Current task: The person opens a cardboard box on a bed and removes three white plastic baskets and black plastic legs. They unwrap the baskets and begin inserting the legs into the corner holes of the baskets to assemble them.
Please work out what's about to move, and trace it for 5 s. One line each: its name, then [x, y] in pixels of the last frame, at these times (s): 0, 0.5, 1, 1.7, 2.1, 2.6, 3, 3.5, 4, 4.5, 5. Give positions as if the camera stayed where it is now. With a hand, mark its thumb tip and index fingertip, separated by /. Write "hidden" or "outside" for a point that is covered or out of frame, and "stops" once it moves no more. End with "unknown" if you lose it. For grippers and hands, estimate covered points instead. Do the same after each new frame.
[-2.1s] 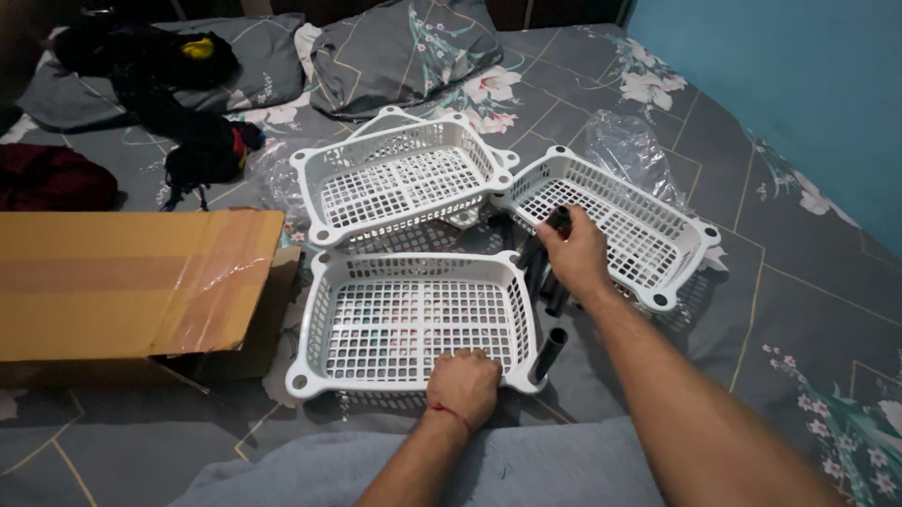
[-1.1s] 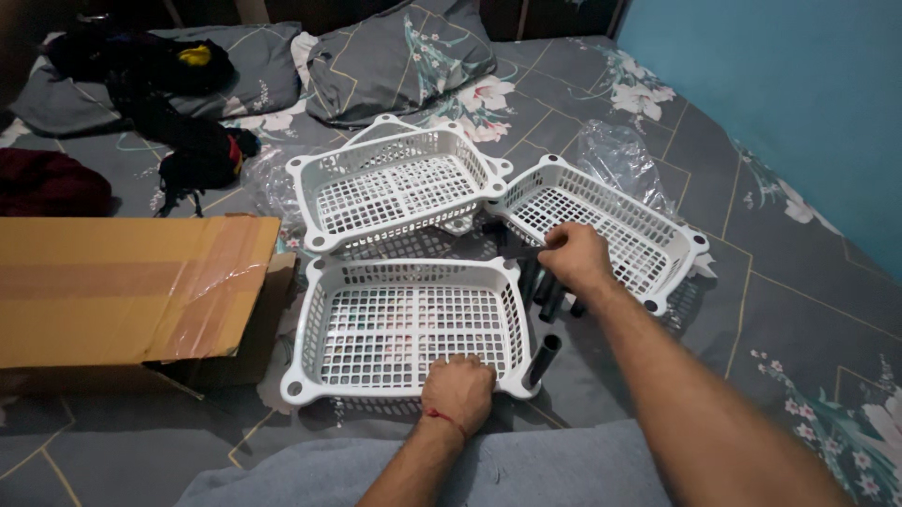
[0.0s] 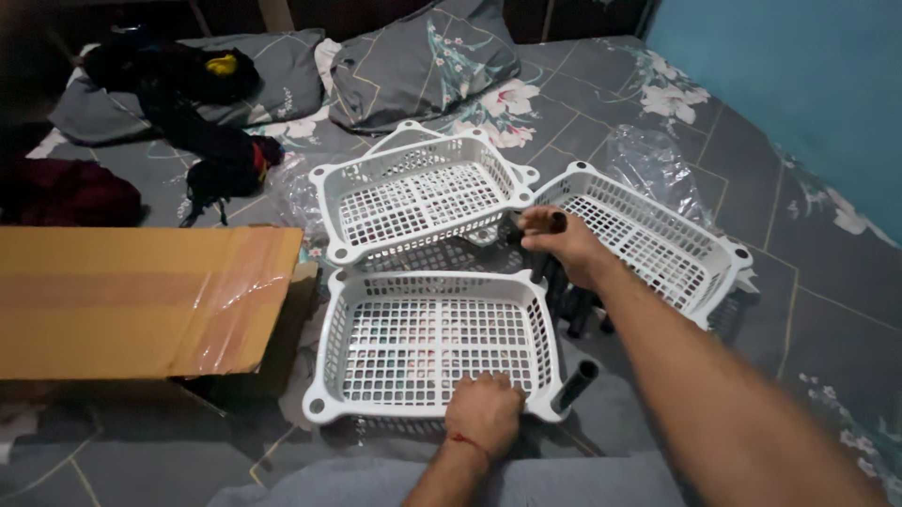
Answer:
white plastic basket: [437, 346] [436, 344] [430, 340] [423, 336] [426, 334] [425, 335] [426, 337] [427, 333] [423, 334] [432, 339] [437, 333]
black plastic leg: [548, 248] [538, 244] [539, 241] [536, 230] [528, 228] [543, 231] [535, 232] [534, 230] [548, 250] stops
left hand: [511, 405]/[511, 405] [512, 402]/[511, 402] [507, 398]/[505, 397] [499, 385]/[501, 384] [499, 384]/[501, 380] [497, 379]/[499, 382] [495, 379]/[497, 379] [498, 380]/[500, 378] [497, 378]/[498, 376] [440, 399]/[444, 393] [463, 401]/[459, 390]
right hand: [525, 243]/[524, 223] [525, 210]/[522, 234] [514, 227]/[516, 218] [498, 208]/[504, 227] [506, 205]/[511, 226] [504, 233]/[496, 223] [498, 217]/[504, 234] [506, 214]/[509, 223] [558, 269]/[562, 266] [608, 337]/[605, 329] [600, 303]/[605, 282]

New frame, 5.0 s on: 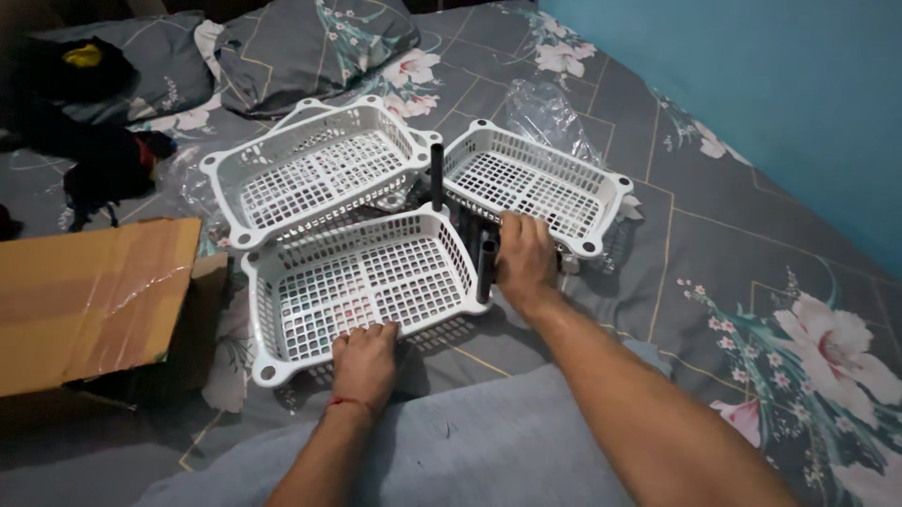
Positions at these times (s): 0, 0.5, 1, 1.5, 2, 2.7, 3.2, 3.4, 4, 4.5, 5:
white plastic basket: [364, 289] [363, 297] [377, 285] [384, 287] [395, 292] [391, 294] [399, 288] stops
black plastic leg: hidden [344, 257] [266, 353] [264, 348] [263, 348] [262, 356] [274, 348] [276, 351] [266, 354] [269, 352] [268, 346]
left hand: [398, 345]/[393, 337] [394, 346]/[392, 332] [402, 352]/[397, 347] [407, 352]/[400, 347] [410, 363]/[402, 354] [276, 372]/[299, 361] [285, 365]/[299, 370] [286, 373]/[298, 372] [289, 376]/[302, 371] [285, 370]/[302, 367] [298, 367]/[308, 357]
right hand: [503, 233]/[504, 212] [338, 211]/[332, 188] [239, 333]/[236, 310] [223, 345]/[237, 327] [244, 355]/[244, 332] [238, 362]/[245, 339] [256, 344]/[264, 321] [260, 345]/[266, 322] [242, 356]/[247, 329] [224, 366]/[213, 345] [213, 336]/[255, 361]

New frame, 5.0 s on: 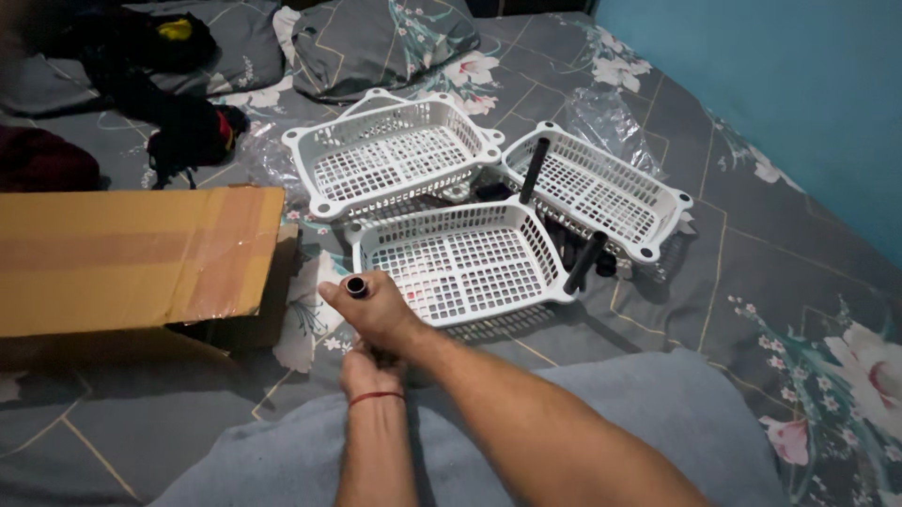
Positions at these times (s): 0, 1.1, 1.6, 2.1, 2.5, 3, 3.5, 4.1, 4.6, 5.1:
white plastic basket: [458, 265] [471, 273] [477, 277] [464, 270] [452, 275] [452, 277] [450, 277] [445, 283] [457, 283] [467, 281]
black plastic leg: [361, 304] [373, 290] [373, 298] [374, 305] [385, 310] stops
black plastic leg: hidden hidden hidden hidden hidden hidden [622, 252] [582, 174] [561, 167] [415, 163]
left hand: [359, 333]/[370, 324] [368, 332]/[378, 327] [374, 328]/[389, 313] [354, 330]/[369, 326] [346, 337]/[356, 330] [347, 338]/[357, 334] [345, 338]/[355, 334] [392, 342]/[394, 336] [492, 341]/[487, 324] [501, 335]/[501, 334]
right hand: [322, 287]/[355, 315] [340, 273]/[356, 301] [342, 271]/[356, 302] [372, 318]/[386, 291] [597, 294]/[585, 306] [583, 277]/[604, 288] [613, 245]/[632, 246] [592, 149]/[602, 146] [563, 143]/[578, 137] [407, 136]/[412, 126]

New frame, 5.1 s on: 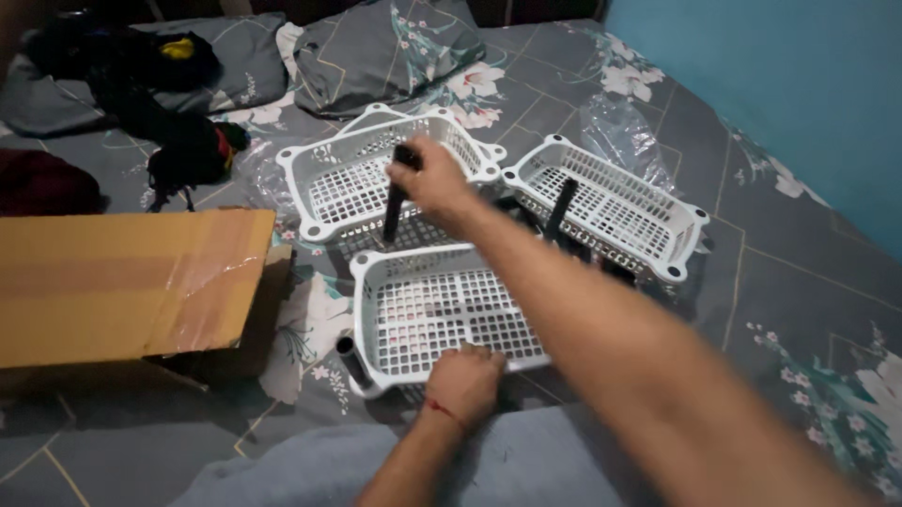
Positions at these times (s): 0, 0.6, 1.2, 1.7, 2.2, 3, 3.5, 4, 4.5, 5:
white plastic basket: [458, 313] [467, 318] [466, 313] [469, 317] [477, 317] [483, 315] [482, 321] [493, 316] [484, 316] [475, 319]
black plastic leg: [396, 194] [357, 238] [353, 241] [361, 239] [362, 238] [367, 241] [361, 241] [369, 245] [362, 241] [357, 246]
left hand: [491, 373]/[492, 371] [511, 365]/[507, 359] [501, 370]/[496, 349] [338, 264]/[327, 261] [367, 281]/[375, 280] [372, 279]/[371, 272] [370, 280]/[370, 272] [372, 287]/[372, 275] [370, 277]/[369, 272] [366, 285]/[363, 276]
right hand: [387, 168]/[393, 156] [340, 229]/[352, 205] [335, 236]/[354, 212] [342, 235]/[358, 211] [326, 233]/[327, 232] [340, 216]/[347, 241] [328, 237]/[339, 248] [337, 227]/[345, 242] [330, 238]/[342, 241] [431, 199]/[446, 184]

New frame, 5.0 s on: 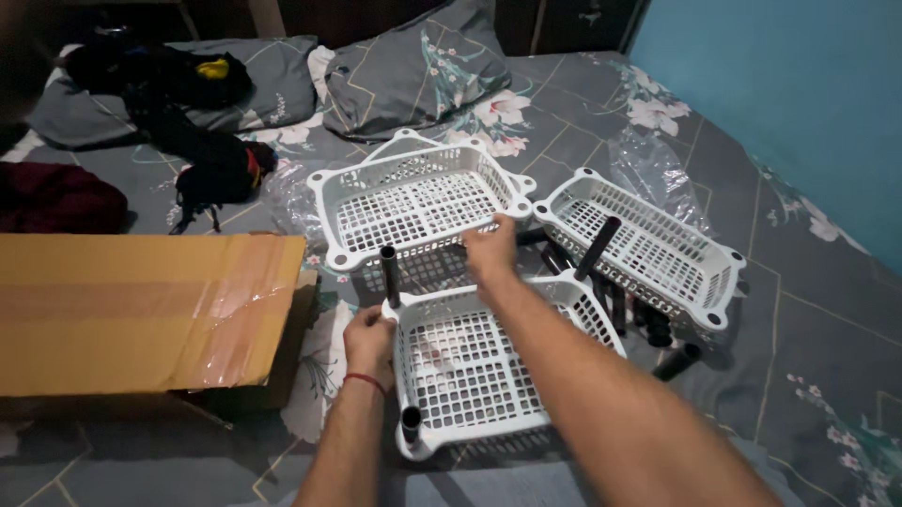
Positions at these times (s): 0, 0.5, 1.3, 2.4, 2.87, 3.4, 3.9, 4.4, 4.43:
white plastic basket: [505, 359] [500, 363] [482, 345] [476, 368] stops
white plastic basket: [417, 203] [409, 203] [461, 201] [497, 267] [492, 276] [489, 271] [486, 278] stops
left hand: [393, 318]/[390, 308] [399, 325]/[397, 322] [389, 334]/[386, 336] [323, 257]/[356, 263] [349, 280]/[360, 280] [346, 275]/[357, 269] [348, 279]/[354, 273] [356, 280]/[359, 280] [355, 282]/[355, 282]
right hand: [464, 234]/[479, 219] [446, 211]/[448, 208] [521, 209]/[518, 206] [563, 283]/[562, 274] [550, 293]/[552, 284] [546, 296]/[549, 291] [543, 305]/[545, 301] [546, 309]/[543, 307] [550, 308]/[544, 309]

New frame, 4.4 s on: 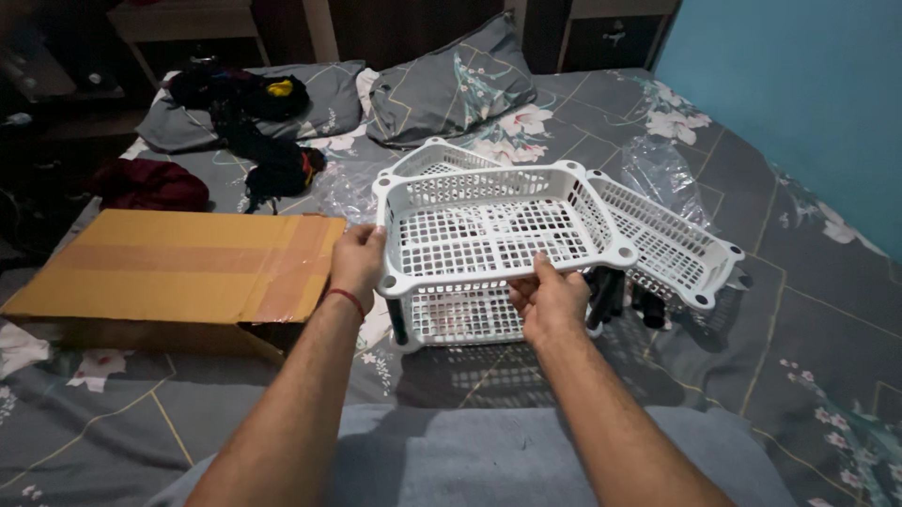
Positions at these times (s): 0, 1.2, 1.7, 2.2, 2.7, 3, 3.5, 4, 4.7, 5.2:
left hand: [383, 227]/[383, 230] [594, 273]/[606, 253] [604, 277]/[622, 243] [603, 284]/[620, 249] [608, 286]/[619, 254] [615, 285]/[642, 251] [612, 288]/[637, 251] [607, 297]/[628, 255] [484, 248]/[478, 227] [355, 283]/[367, 270]
right hand: [542, 255]/[538, 257] [598, 272]/[611, 261] [598, 268]/[609, 256] [624, 265]/[606, 257] [627, 269]/[605, 259] [619, 270]/[597, 260] [625, 267]/[602, 261] [582, 307]/[583, 276] [586, 282]/[608, 243] [367, 272]/[401, 267]

